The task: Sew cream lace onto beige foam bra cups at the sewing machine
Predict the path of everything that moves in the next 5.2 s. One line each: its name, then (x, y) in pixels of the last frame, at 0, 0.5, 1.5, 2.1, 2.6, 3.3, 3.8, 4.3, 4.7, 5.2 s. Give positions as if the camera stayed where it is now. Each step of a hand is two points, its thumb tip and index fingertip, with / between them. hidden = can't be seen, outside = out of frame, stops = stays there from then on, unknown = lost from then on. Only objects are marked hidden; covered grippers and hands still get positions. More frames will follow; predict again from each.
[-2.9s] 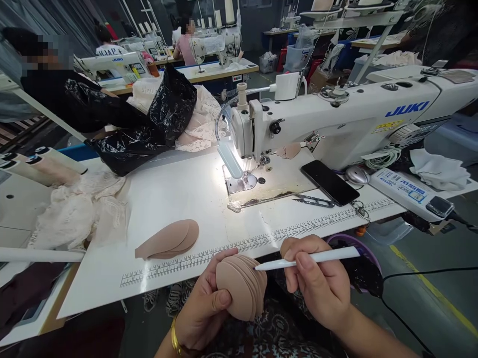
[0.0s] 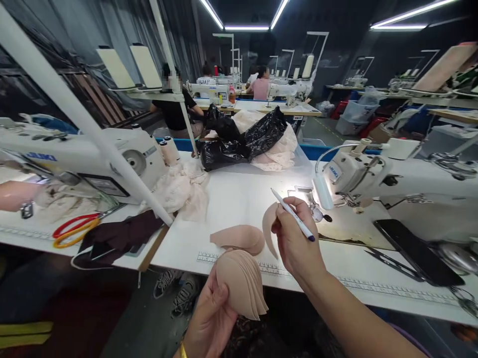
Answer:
white marking pen: (293, 214) (302, 246) (354, 256) (365, 254) (348, 266) (374, 253) (378, 253) (375, 253) stops
stack of beige foam cups: (241, 282) (244, 275) (270, 281) (282, 289) (283, 251) (269, 265) (274, 268) stops
single beige foam cup: (270, 227) (247, 229) stops
left hand: (223, 279)/(223, 247) (231, 270)/(232, 245) (279, 278)/(273, 248) (299, 298)/(283, 240) (282, 245)/(299, 237) (283, 265)/(270, 236) (294, 272)/(278, 238) (294, 274)/(279, 238) (296, 275)/(282, 237) (297, 276)/(285, 240)
right hand: (279, 206)/(285, 204) (288, 236)/(288, 234) (339, 250)/(328, 265) (337, 254)/(324, 248) (316, 268)/(318, 252) (358, 242)/(344, 258) (361, 243)/(347, 259) (358, 245)/(346, 258) (352, 245)/(341, 261) (352, 247)/(343, 262)

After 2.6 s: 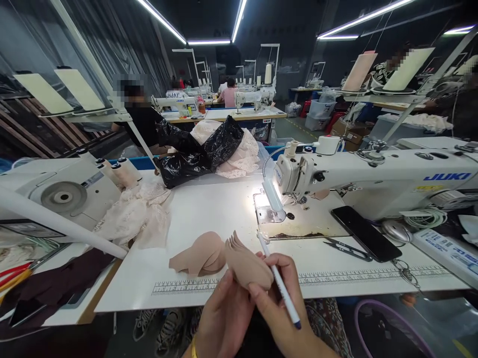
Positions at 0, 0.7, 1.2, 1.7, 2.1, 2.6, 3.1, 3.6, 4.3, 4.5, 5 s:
white marking pen: (279, 279) (309, 257) (306, 259) (304, 259) (301, 260) (299, 263) (295, 268) (297, 259) (281, 274) (294, 295) (319, 308)
stack of beige foam cups: (248, 265) (238, 282) (241, 284) (242, 284) (244, 284) (244, 284) (246, 285) (208, 195) stops
stack of beige foam cups: (196, 259) (196, 259) (196, 259) (196, 259) (196, 259) (196, 259) (196, 259) (196, 259) (258, 310) outside outside
left hand: (230, 265)/(250, 251) (233, 286)/(231, 252) (240, 293)/(237, 253) (240, 296)/(237, 254) (241, 297)/(240, 252) (243, 297)/(242, 255) (246, 298)/(245, 255) (211, 217)/(196, 199) (262, 309)/(260, 264) (257, 298)/(282, 312) (266, 311)/outside
right hand: (260, 284)/(266, 265) (299, 246)/(293, 264) (299, 248)/(291, 266) (297, 250)/(290, 266) (292, 252)/(286, 269) (291, 254)/(286, 271) (285, 263)/(280, 282) (295, 249)/(289, 263) (265, 268)/(257, 257) (278, 293)/(268, 283) (295, 303)/(284, 295)

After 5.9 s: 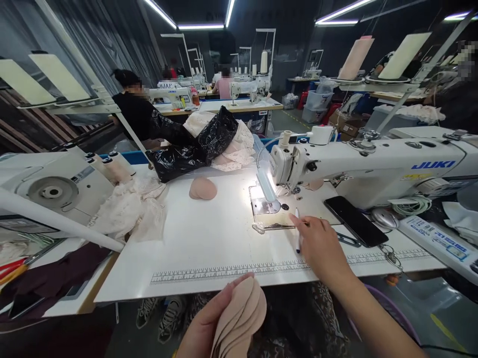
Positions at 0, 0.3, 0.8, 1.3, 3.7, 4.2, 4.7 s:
stack of beige foam cups: (240, 316) (243, 289) (246, 296) (207, 243) stops
black plastic bag: (196, 150) (196, 150) (196, 150) (196, 150) (188, 160) stops
left hand: (235, 281)/(250, 274) (226, 259)/(232, 246) (229, 266)/(240, 260) (212, 227)/(209, 214) (183, 167)/(182, 161) (184, 168)/(186, 161) (187, 167)/(188, 161)
right hand: (307, 234)/(290, 220) (257, 252)/(245, 237) (266, 249)/(257, 240) (220, 192)/(218, 191) unknown

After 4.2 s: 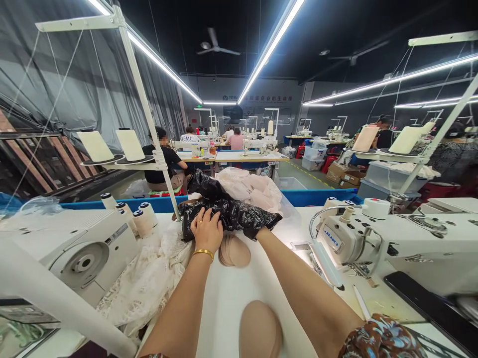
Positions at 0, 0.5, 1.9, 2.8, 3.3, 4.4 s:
bundle of beige foam cups: hidden hidden (344, 316) (315, 295) (299, 287) (296, 291)
black plastic bag: (228, 212) (225, 214) (244, 220) stops
left hand: (218, 221)/(220, 213) (220, 220)/(221, 213) (302, 303)/(313, 298) (269, 276)/(275, 257) (263, 270)/(267, 278) (253, 285)/(254, 288)

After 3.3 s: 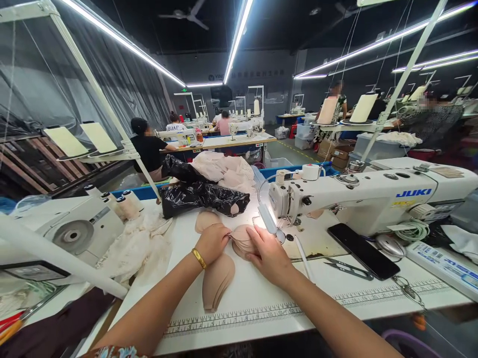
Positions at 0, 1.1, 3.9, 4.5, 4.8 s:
bundle of beige foam cups: (243, 242) (236, 243) (271, 242) (218, 215) (216, 198)
black plastic bag: (202, 196) (202, 196) hidden (184, 195) (174, 194)
left hand: (226, 236)/(230, 241) (207, 243)/(210, 246) unknown
right hand: (253, 254)/(246, 233) (259, 245)/(251, 247) (206, 226)/(206, 222) (231, 217)/(223, 213) unknown

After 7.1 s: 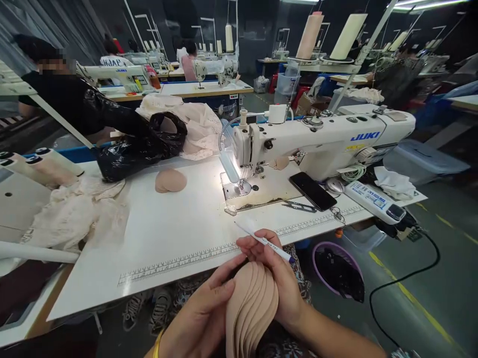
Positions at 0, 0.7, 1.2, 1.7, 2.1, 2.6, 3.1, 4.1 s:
white marking pen: (265, 242) (246, 242) (286, 225) (268, 244) (293, 238) (267, 239) (277, 222) (271, 226)
stack of beige foam cups: (252, 306) (240, 296) (231, 274) (233, 260) (229, 268) stops
left hand: (234, 277)/(248, 256) (223, 262)/(237, 251) (208, 255)/(215, 241) (203, 250)/(214, 233) (203, 260)/(211, 237) (205, 265)/(217, 238) (202, 264)/(214, 239) (209, 262)/(218, 240)
right hand: (267, 243)/(259, 237) (249, 239)/(239, 238) (284, 227)/(275, 233) (241, 281)/(254, 243) (272, 250)/(267, 240) (240, 273)/(249, 238) (269, 233)/(262, 242) (267, 240)/(259, 247)

